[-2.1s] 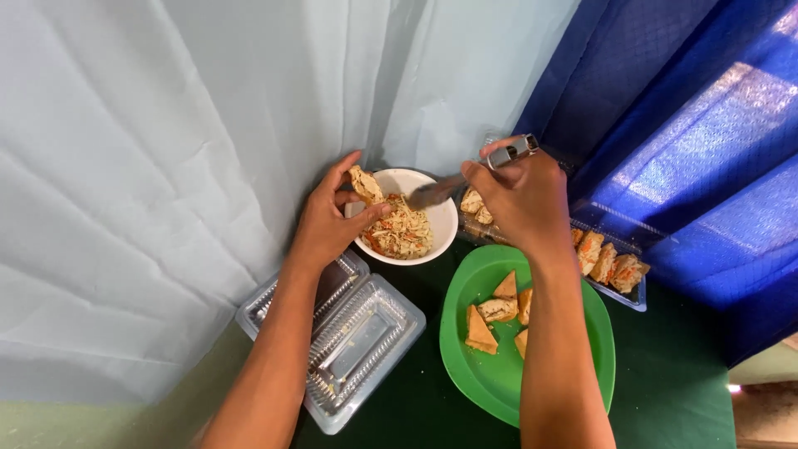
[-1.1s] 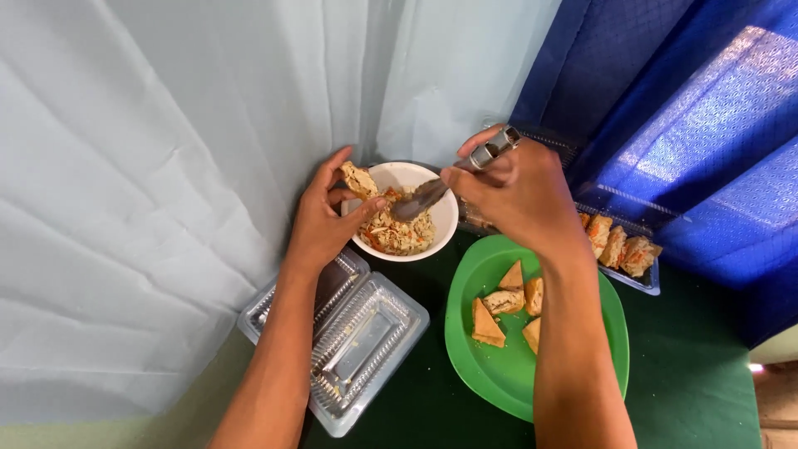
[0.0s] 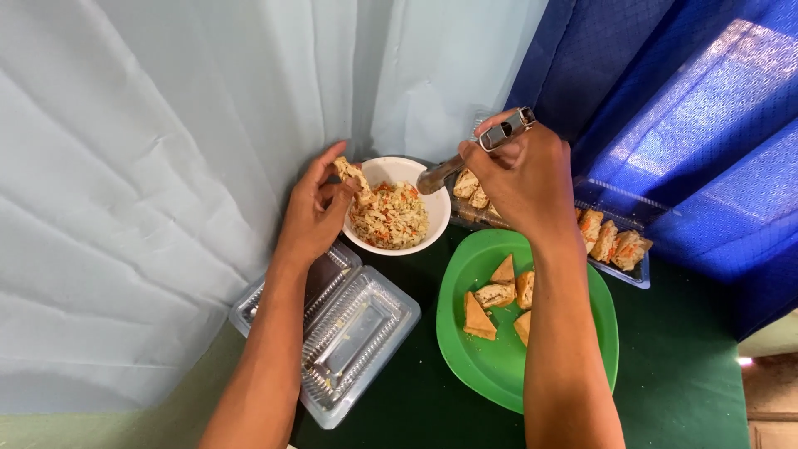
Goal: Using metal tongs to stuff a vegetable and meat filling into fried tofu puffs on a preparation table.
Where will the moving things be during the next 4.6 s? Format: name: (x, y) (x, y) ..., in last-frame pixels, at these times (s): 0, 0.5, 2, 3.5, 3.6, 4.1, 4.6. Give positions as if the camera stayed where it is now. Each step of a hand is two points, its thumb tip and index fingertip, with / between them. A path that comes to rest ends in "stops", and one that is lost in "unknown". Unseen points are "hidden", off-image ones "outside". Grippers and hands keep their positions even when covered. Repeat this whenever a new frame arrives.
metal tongs: (459, 160) (449, 165) (446, 161) (429, 161) (438, 162) (423, 166) (447, 159)
left hand: (351, 182)/(342, 145) (346, 195)/(355, 156) (344, 191)/(346, 149) (342, 186)/(343, 143) stops
right hand: (467, 153)/(475, 143) (462, 156)/(469, 141) (459, 154)/(468, 143) (423, 170)/(432, 161) (423, 160)/(441, 151) (414, 167)/(435, 168) (456, 149)/(470, 136)

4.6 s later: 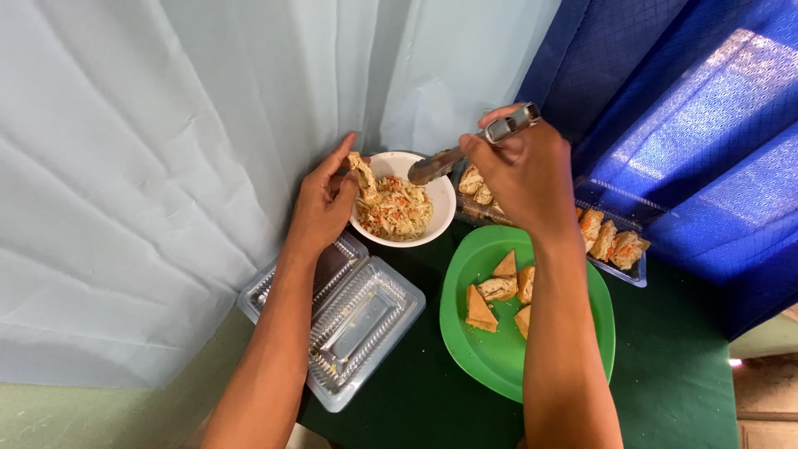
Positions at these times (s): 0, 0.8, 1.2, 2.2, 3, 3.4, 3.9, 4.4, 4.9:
metal tongs: (458, 153) (447, 160) (424, 176) (465, 149) (457, 152) (460, 151) (476, 149) (506, 140) (493, 144)
right hand: (467, 144)/(481, 132) (440, 162)/(451, 149) (419, 175)/(430, 157) (480, 143)/(489, 132) (456, 148)/(470, 137) (469, 147)/(481, 136) (479, 140)/(493, 132) (518, 123)/(531, 117) (501, 131)/(512, 122)

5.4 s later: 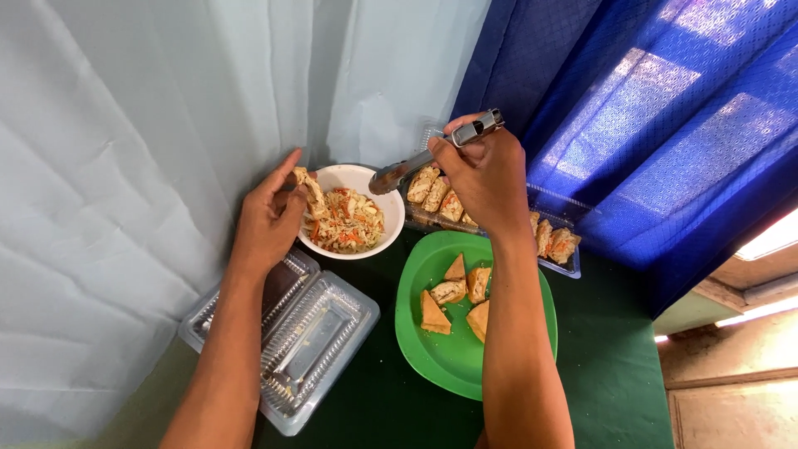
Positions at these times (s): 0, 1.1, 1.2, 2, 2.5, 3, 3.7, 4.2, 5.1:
metal tongs: (428, 156) (427, 167) (423, 168) (420, 168) (407, 174) (387, 185) (372, 206) (370, 195) (385, 185)
left hand: (297, 198)/(295, 159) (299, 193)/(290, 150) (302, 192)/(301, 153) (306, 200)/(315, 171) (302, 200)/(309, 174) (297, 191)/(308, 161) (302, 180)/(297, 155) (296, 178)/(293, 153) (296, 178)/(299, 153)
right hand: (434, 144)/(445, 134) (430, 153)/(438, 141) (426, 154)/(434, 143) (422, 152)/(432, 146) (409, 162)/(419, 149) (384, 178)/(393, 169) (365, 209)/(369, 190) (369, 186)/(375, 169) (388, 179)/(396, 167)

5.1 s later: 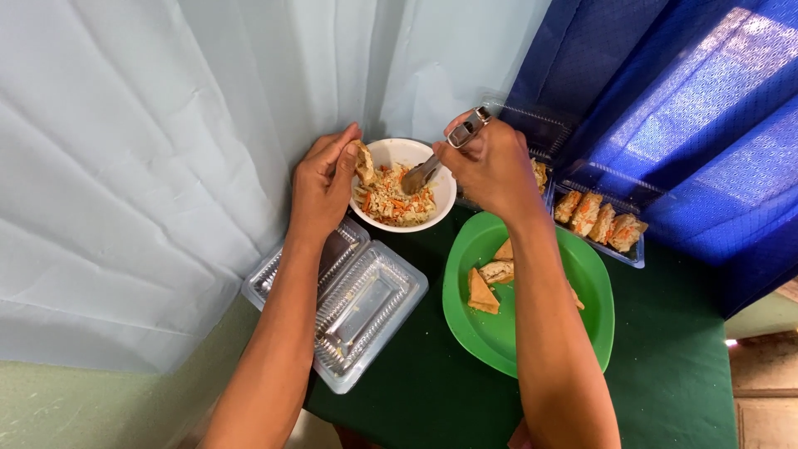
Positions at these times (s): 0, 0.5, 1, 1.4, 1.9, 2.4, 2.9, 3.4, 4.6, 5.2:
metal tongs: (439, 157) (472, 127) (443, 128) (447, 130) (484, 116) (447, 153) (449, 155) (424, 153) (440, 150) (494, 112)
fried tofu puff: (363, 162) (365, 166) (376, 159) (377, 157) (377, 149) (373, 148) (373, 151) (371, 145) (370, 150) (371, 154)
left hand: (351, 147)/(355, 122) (350, 145)/(354, 127) (370, 165)/(369, 139) (378, 175)/(374, 143) (373, 165)/(359, 136) (369, 164)/(356, 134) (370, 164)/(357, 131) (365, 160)/(350, 127) (366, 162)/(351, 128) (362, 167)/(360, 133)
right hand: (443, 151)/(451, 139) (481, 113)/(495, 105) (448, 121)/(465, 109) (447, 126)/(465, 106) (492, 102)/(510, 93) (448, 142)/(459, 127) (452, 147)/(462, 137) (422, 148)/(432, 133) (444, 144)/(455, 130) (512, 95)/(519, 88)

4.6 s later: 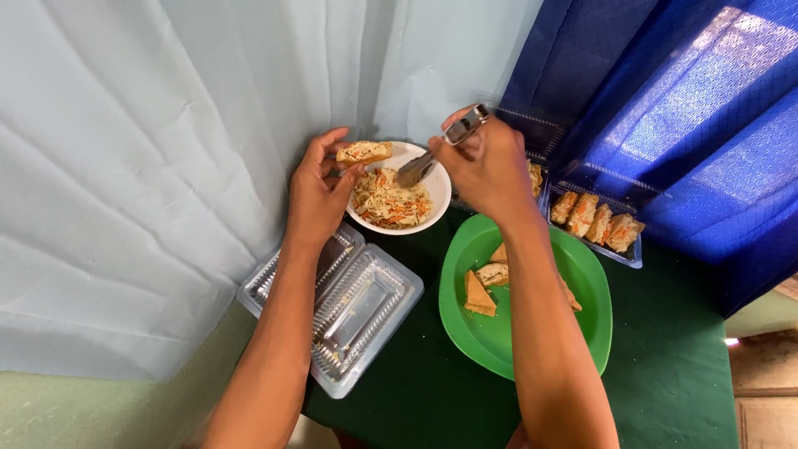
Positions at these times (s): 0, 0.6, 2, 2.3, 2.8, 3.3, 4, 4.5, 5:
metal tongs: (434, 152) (485, 114) (456, 144) (458, 143) (448, 146) (473, 104) (450, 116) (455, 123) (438, 131)
left hand: (361, 166)/(345, 132) (357, 170)/(354, 137) (364, 167)/(361, 142) (362, 168)/(360, 142) (363, 168)/(359, 142) (364, 167)/(353, 140) (360, 160)/(348, 134) (363, 169)/(355, 142) (369, 172)/(366, 149)
right hand: (438, 147)/(448, 133) (503, 97)/(510, 90) (458, 131)/(471, 129) (463, 129)/(474, 127) (452, 131)/(462, 126) (494, 86)/(501, 83) (458, 105)/(477, 99) (460, 116)/(481, 101) (442, 125)/(461, 112)

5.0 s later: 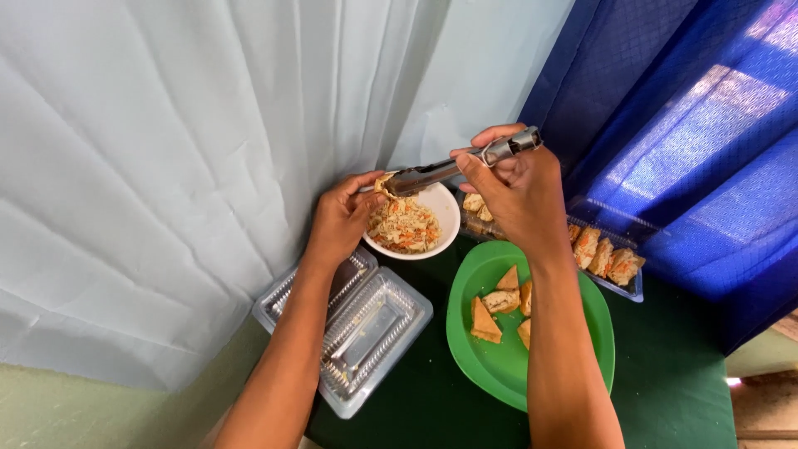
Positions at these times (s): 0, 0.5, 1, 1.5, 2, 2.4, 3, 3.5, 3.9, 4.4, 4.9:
metal tongs: (454, 165) (448, 179) (446, 201) (464, 184) (451, 194) (449, 193) (456, 183) (465, 184) (431, 196) (452, 207) (471, 170)
left hand: (383, 198)/(382, 177) (371, 188)/(369, 168) stops
right hand: (458, 160)/(475, 149) (450, 172)/(462, 165) (453, 196)/(458, 182) (466, 176)/(475, 162) (452, 190)/(462, 178) (447, 190)/(455, 182) (459, 178)/(467, 171) (470, 177)/(482, 169) (430, 196)/(436, 179) (447, 200)/(459, 192) (478, 166)/(490, 154)

